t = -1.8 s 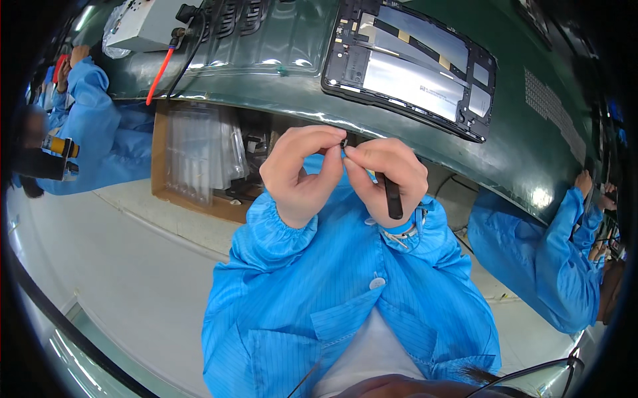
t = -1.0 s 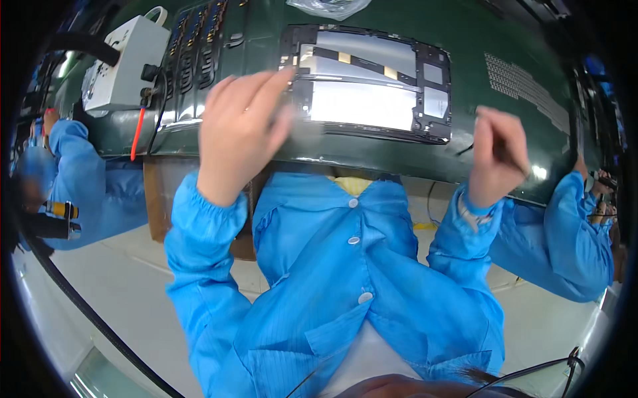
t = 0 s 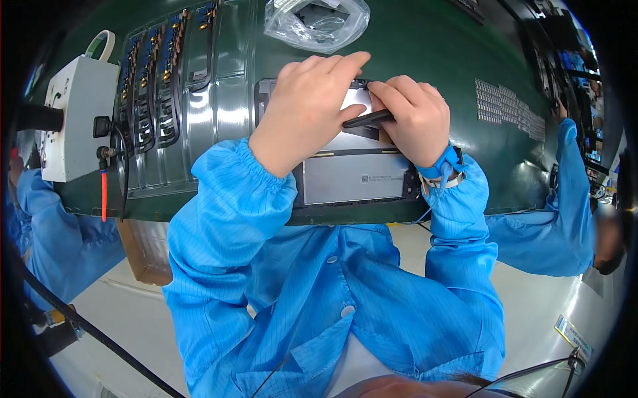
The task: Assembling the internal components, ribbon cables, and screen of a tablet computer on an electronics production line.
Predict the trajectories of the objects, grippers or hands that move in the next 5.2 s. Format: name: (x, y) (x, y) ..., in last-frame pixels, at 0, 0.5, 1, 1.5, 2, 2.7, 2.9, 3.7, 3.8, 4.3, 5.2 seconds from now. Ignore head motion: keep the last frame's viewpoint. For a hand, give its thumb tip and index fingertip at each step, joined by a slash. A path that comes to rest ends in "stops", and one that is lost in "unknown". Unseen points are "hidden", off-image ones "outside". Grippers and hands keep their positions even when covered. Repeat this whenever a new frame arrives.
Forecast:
open tablet assembly with silver back: (341, 145) (341, 145) (369, 147) (363, 142) (360, 143) (348, 138) (352, 156) (494, 202) (490, 214) (465, 174) (350, 148)
black tweezers: (367, 118) (464, 127) (466, 102) (434, 106) (433, 103) (372, 104) (391, 96) hidden hidden hidden (435, 162)
black ribbon cable with connectors: (363, 85) (412, 106) (411, 94) (392, 93) (401, 95) (347, 82) hidden hidden hidden hidden (391, 100)
dark gray foam pad: hidden hidden hidden hidden hidden hidden hidden (376, 276) (376, 276) (376, 276) (522, 129)
left hand: (357, 105)/(367, 62) (355, 101)/(390, 70) (356, 114)/(371, 84) (333, 118)/(361, 95) (362, 115)/(374, 110) (345, 231)/(352, 198) (338, 222)/(355, 206) (450, 246)/(498, 252) (456, 257)/(498, 260) (456, 245)/(479, 228) (284, 218)/(262, 194)
right hand: (380, 111)/(374, 89) (452, 125)/(452, 103) (445, 101)/(448, 88) (430, 108)/(433, 91) (428, 107)/(431, 90) (390, 106)/(367, 81) (395, 108)/(374, 90) (515, 126)/(519, 94) (525, 129)/(530, 96) (515, 131)/(516, 97) (426, 162)/(436, 140)

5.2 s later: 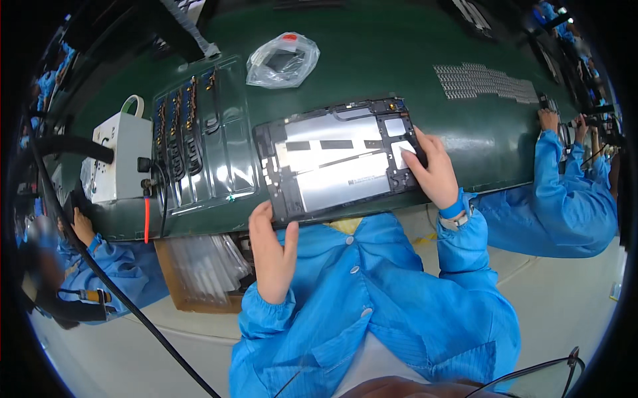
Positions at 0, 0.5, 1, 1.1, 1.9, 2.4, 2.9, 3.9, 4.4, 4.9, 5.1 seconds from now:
open tablet assembly with silver back: (339, 159) (389, 9) outside (377, 3) outside stops
open tablet assembly with silver back: outside outside outside outside outside (410, 94) (346, 150) (327, 144) stops
black tweezers: (419, 151) (484, 89) (468, 97) (464, 99) (434, 115) (493, 123) (419, 133) (306, 47) (303, 63) (319, 51) (329, 53)
dark gray foam pad: (404, 67) (433, 19) hidden hidden hidden hidden hidden hidden hidden hidden hidden
left hand: (291, 224)/(271, 206) (310, 6)/(318, 3) outside outside outside/(312, 1) (338, 144)/(331, 127) (314, 197)/(265, 159) (311, 102)/(293, 87) (308, 103)/(292, 87) unknown
right hand: (409, 154)/(414, 132) (472, 75)/(462, 64) (415, 106)/(415, 83) (415, 107)/(415, 84) (422, 102)/(417, 89) (498, 105)/(474, 92) (413, 138)/(416, 122) (288, 57)/(288, 54) (293, 72)/(287, 62) (298, 58)/(297, 50) (304, 58)/(303, 47)

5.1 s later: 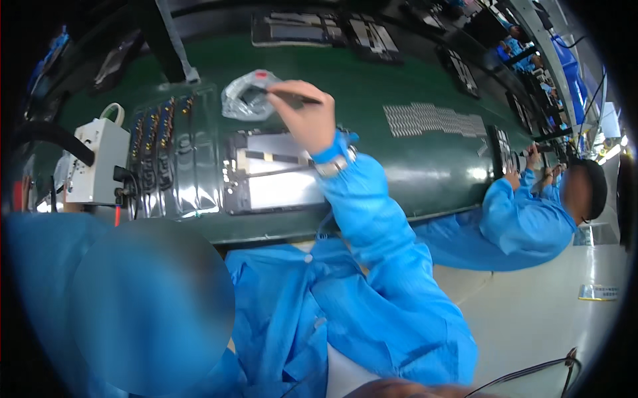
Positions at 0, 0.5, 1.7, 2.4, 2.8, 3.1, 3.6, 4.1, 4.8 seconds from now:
black tweezers: (294, 97) (173, 238) (126, 265) (174, 239) (329, 110) (313, 130) (319, 129) (315, 130) (329, 106)
small black component: (251, 88) (151, 268) (116, 288) (137, 269) (294, 118) (281, 138) (285, 139) (279, 139) hidden
left hand: (104, 241)/(61, 146) (143, 354)/(113, 375) (125, 343)/(110, 340) (115, 283)/(106, 257) (287, 145)/(281, 134) (283, 151)/(278, 133) (282, 154)/(281, 133) (279, 151)/(274, 128) (176, 125)/(176, 113)
right hand: (273, 99)/(274, 89) (160, 259)/(153, 252) (118, 271)/(118, 274) (162, 246)/(154, 240) (308, 117)/(305, 112) (299, 138)/(295, 132) (301, 138)/(298, 131) (299, 137)/(295, 130) (319, 112)/(318, 112)

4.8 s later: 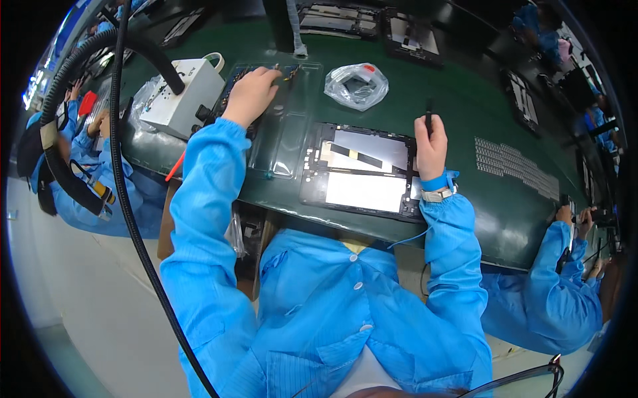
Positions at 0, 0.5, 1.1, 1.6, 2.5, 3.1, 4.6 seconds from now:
black tweezers: (429, 117) (431, 122) (412, 217) (434, 198) (419, 209) (404, 229) (391, 250)
black ribbon cable with connectors: (284, 82) (312, 113) (369, 184) (368, 198) (371, 191) (378, 185) (353, 216)
left hand: (273, 88)/(276, 77) (280, 76)/(279, 71) (353, 147)/(358, 142) (351, 183)/(352, 169) (344, 198)/(355, 192) (363, 197)/(369, 188) (324, 202)/(325, 185)
right hand: (417, 120)/(416, 120) (421, 121)/(413, 110) (375, 203)/(376, 189) (404, 190)/(394, 175) (390, 198)/(379, 183) (373, 208)/(375, 193) (356, 243)/(354, 229)

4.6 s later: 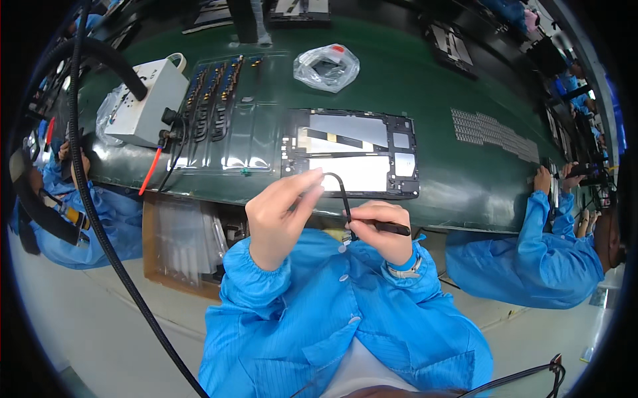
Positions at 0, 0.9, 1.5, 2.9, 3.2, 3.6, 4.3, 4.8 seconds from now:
black tweezers: (387, 227) (398, 235) (409, 215) (379, 120) (362, 138) (366, 139) (437, 123) (421, 123)
black ribbon cable with connectors: (344, 197) (357, 190) (367, 194) (359, 112) (351, 110) (354, 114) (384, 122) (385, 124)
left hand: (311, 187)/(311, 169) (345, 191)/(346, 181) (231, 172)/(230, 166) (346, 116)/(353, 93) (345, 120)/(350, 91) (347, 121)/(357, 93) (337, 128)/(353, 118) (341, 130)/(350, 124)
right hand: (350, 226)/(345, 211) (352, 205)/(360, 194) (366, 198)/(370, 189) (379, 110)/(376, 102) (364, 123)/(361, 117) (366, 124)/(364, 117) (418, 126)/(415, 117) (410, 128)/(411, 120)

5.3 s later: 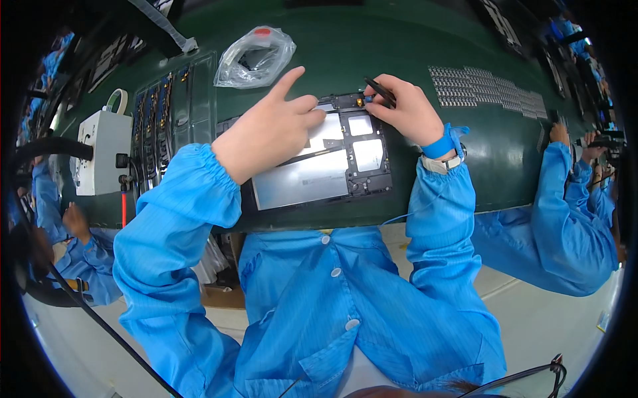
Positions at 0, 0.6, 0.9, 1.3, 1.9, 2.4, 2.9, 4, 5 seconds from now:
open tablet assembly with silver back: (307, 152) (294, 150) (288, 155) (290, 170) (411, 225) (366, 227) (277, 188) (346, 131) outside
black tweezers: (381, 92) (371, 112) (322, 137) (323, 127) hidden hidden (334, 161) (465, 152) outside
black ribbon cable with connectors: (339, 107) (320, 111) hidden hidden hidden hidden hidden hidden hidden
left hand: (294, 130)/(300, 128) (308, 242)/(325, 225) (297, 238)/(311, 217) (301, 226)/(314, 209) (361, 228)/(371, 187) (360, 257)/(398, 246) (337, 214)/(338, 190) (279, 224)/(261, 190) (147, 201)/(146, 174)
right hand: (370, 105)/(371, 93) (366, 93)/(349, 75) (326, 119)/(301, 107) (329, 117)/(309, 111) (387, 115)/(381, 69) (419, 109)/(435, 61) (348, 137)/(314, 110) (439, 149)/(432, 125) outside

